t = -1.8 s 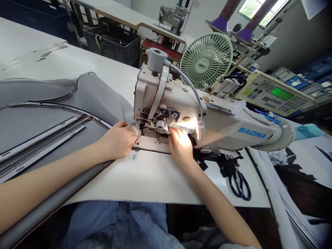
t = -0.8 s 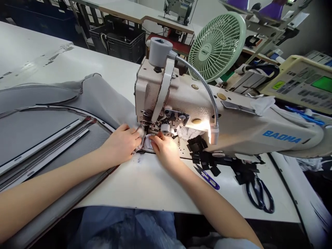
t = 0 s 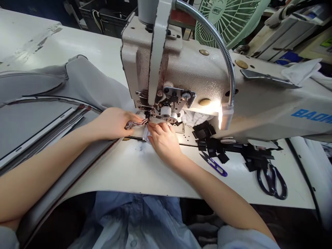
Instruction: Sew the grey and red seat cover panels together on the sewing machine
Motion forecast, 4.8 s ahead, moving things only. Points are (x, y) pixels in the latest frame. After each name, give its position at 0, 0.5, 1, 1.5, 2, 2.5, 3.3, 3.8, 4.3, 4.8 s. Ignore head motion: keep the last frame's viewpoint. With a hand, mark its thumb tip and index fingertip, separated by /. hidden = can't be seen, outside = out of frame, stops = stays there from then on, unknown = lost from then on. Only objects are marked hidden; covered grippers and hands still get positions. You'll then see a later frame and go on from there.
grey seat cover with red seams: (52, 128) (54, 126) (58, 126) (56, 128) (56, 128) (58, 129) (63, 125) (62, 125) (45, 151) (52, 163)
small white fabric tab: (146, 133) (145, 131) (147, 131) (148, 129) (146, 128) (145, 122) hidden hidden hidden hidden
left hand: (134, 128)/(141, 123) (134, 130)/(143, 125) (134, 135)/(143, 130) (133, 136)/(145, 128) (132, 136)/(142, 131) (133, 135)/(142, 126) (136, 130)/(141, 128) (140, 132)/(142, 130) (133, 117)/(118, 115) (132, 109)/(128, 110)
right hand: (148, 134)/(147, 126) (146, 132)/(147, 126) (147, 134)/(149, 128) (154, 131)/(149, 130) (150, 131)/(145, 128) (151, 132)/(145, 126) (154, 128)/(148, 121) (154, 129)/(149, 123) (136, 137)/(136, 135) (138, 145)/(136, 136)

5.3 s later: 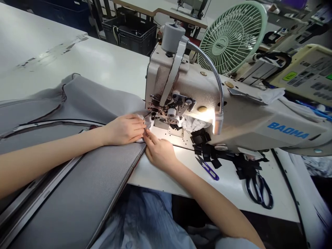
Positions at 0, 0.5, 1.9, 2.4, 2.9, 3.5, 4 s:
grey seat cover with red seams: (67, 156) (72, 152) (71, 155) (75, 156) (81, 149) stops
left hand: (143, 135)/(144, 134) (146, 135)/(143, 134) (146, 135)/(142, 136) (146, 133)/(149, 130) (147, 131)/(152, 128) (147, 124)/(150, 125) (147, 125)/(151, 124)
right hand: (148, 145)/(144, 134) (156, 133)/(153, 132) (153, 129)/(153, 131) (152, 134)/(150, 133) (150, 139)/(148, 139) (151, 134)/(150, 128) (150, 134)/(149, 130)

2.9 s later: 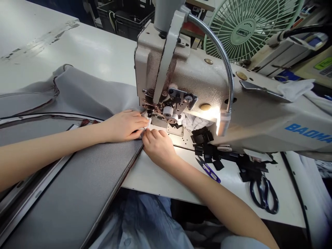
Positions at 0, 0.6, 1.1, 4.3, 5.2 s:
grey seat cover with red seams: (67, 152) (68, 150) (66, 150) (85, 150) (81, 136)
white plastic strip with black edge: hidden hidden hidden (130, 221) (121, 187)
left hand: (142, 130)/(148, 126) (143, 123)/(146, 123) (142, 123)/(148, 122) (148, 150)/(142, 141) (139, 136)/(131, 140)
right hand: (146, 139)/(144, 138) (148, 133)/(147, 126) (146, 133)/(146, 128) (140, 187)/(143, 186) (138, 159)/(133, 146)

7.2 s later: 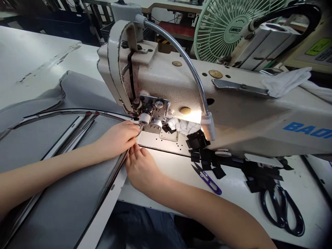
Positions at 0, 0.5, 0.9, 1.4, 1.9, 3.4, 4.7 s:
grey seat cover with red seams: (65, 152) (59, 157) (49, 159) (46, 164) (59, 149) (63, 144) (74, 115)
white plastic strip with black edge: (110, 202) (107, 213) (109, 211) (102, 233) (108, 218) (97, 235) (116, 189)
left hand: (137, 136)/(136, 140) (135, 140)/(124, 143) (117, 174)/(107, 169) (116, 169)/(107, 174) (127, 154)/(117, 159) (112, 187)/(123, 181) (134, 136)/(137, 138)
right hand: (127, 164)/(127, 151) (125, 174)/(124, 171) unknown

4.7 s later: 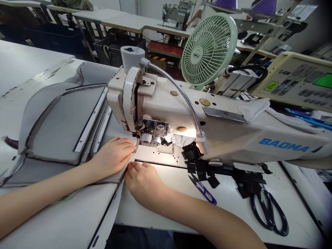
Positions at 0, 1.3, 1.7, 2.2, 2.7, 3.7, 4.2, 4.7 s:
grey seat cover with red seams: (70, 135) (58, 118) (58, 123) (57, 138) (55, 155) (45, 162) (49, 166) (51, 153)
white plastic strip with black edge: (112, 211) (103, 230) (108, 225) (112, 224) (104, 231) outside outside (124, 244)
left hand: (131, 151)/(134, 153) (121, 145)/(125, 147) (118, 142)/(125, 147) unknown
right hand: (132, 177)/(130, 177) (103, 169)/(107, 158) (131, 174)/(128, 162) (133, 167)/(131, 156) (131, 164)/(130, 160) (103, 205)/(113, 205) unknown

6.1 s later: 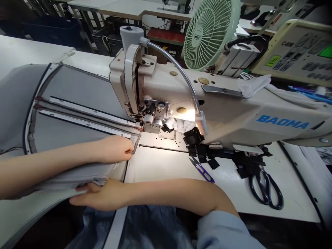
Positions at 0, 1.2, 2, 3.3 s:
grey seat cover with red seams: (65, 124) (71, 120) (74, 116) (49, 113)
white plastic strip with black edge: (118, 223) (121, 202) (120, 211) (123, 197)
left hand: (127, 154)/(122, 158) (133, 145)/(133, 146) (121, 141)/(121, 137) (127, 141)/(130, 144)
right hand: (67, 204)/(76, 194) (130, 173)/(129, 167) (122, 177)/(123, 173) (135, 170)/(128, 162)

